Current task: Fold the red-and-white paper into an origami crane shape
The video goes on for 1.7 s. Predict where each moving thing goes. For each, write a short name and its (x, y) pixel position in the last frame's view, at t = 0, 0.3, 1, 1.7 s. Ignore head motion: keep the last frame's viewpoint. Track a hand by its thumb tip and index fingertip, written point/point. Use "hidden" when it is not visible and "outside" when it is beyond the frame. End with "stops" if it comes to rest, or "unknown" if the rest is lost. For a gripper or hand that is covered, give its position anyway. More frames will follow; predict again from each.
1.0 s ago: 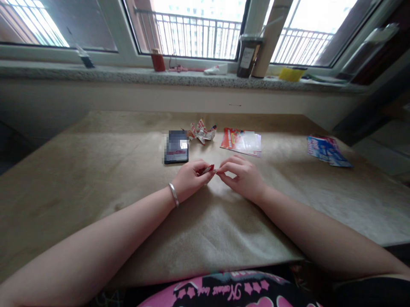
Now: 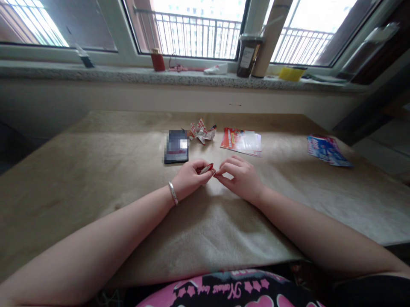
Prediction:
left hand: (216, 174)/(212, 175) (214, 174)/(211, 176) (217, 172)/(217, 164) (217, 171)/(216, 172)

